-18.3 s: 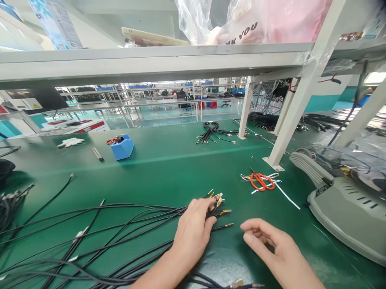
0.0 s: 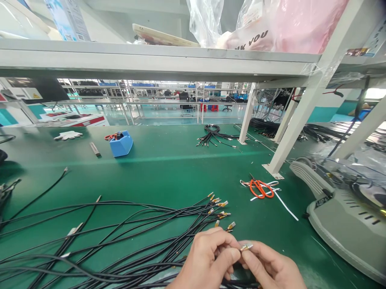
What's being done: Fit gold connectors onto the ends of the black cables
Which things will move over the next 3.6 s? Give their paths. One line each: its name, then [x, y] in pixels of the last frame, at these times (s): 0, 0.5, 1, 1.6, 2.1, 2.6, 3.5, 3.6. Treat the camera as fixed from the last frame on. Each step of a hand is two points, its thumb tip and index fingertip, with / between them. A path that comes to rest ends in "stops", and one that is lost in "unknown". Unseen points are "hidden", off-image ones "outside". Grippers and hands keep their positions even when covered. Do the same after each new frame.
black cable with gold connector: [242, 249] [243, 253] [240, 241] [253, 268] [250, 257] stops
left hand: [240, 252]/[244, 262] [242, 254]/[241, 264] [243, 238]/[237, 249] [254, 263]/[243, 270] [241, 259]/[247, 266] [241, 260]/[244, 261] [246, 256]/[249, 263] [244, 259]/[248, 265]

